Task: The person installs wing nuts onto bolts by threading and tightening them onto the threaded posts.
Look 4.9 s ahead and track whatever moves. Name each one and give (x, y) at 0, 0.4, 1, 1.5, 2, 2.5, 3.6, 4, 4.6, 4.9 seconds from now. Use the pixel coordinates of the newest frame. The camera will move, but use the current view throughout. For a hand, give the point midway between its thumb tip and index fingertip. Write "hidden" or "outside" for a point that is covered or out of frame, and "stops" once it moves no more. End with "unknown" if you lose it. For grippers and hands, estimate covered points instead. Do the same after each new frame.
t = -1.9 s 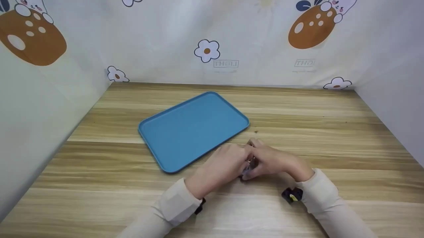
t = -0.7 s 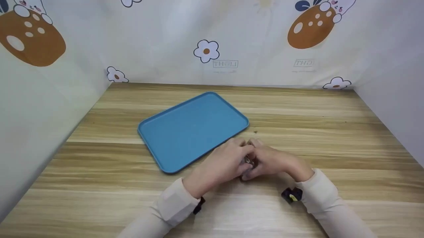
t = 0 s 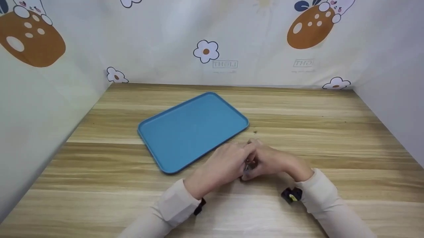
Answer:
right hand: (241, 174) (238, 171) (238, 168) stops

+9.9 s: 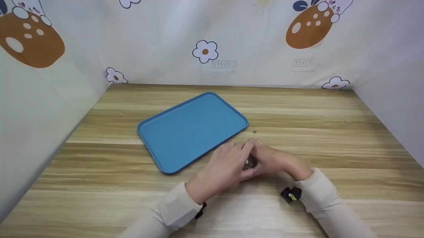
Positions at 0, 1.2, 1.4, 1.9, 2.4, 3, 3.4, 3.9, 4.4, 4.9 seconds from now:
left hand: (252, 160) (249, 159) (248, 157) (246, 153) (251, 157) (243, 157) (233, 157) (233, 162) stops

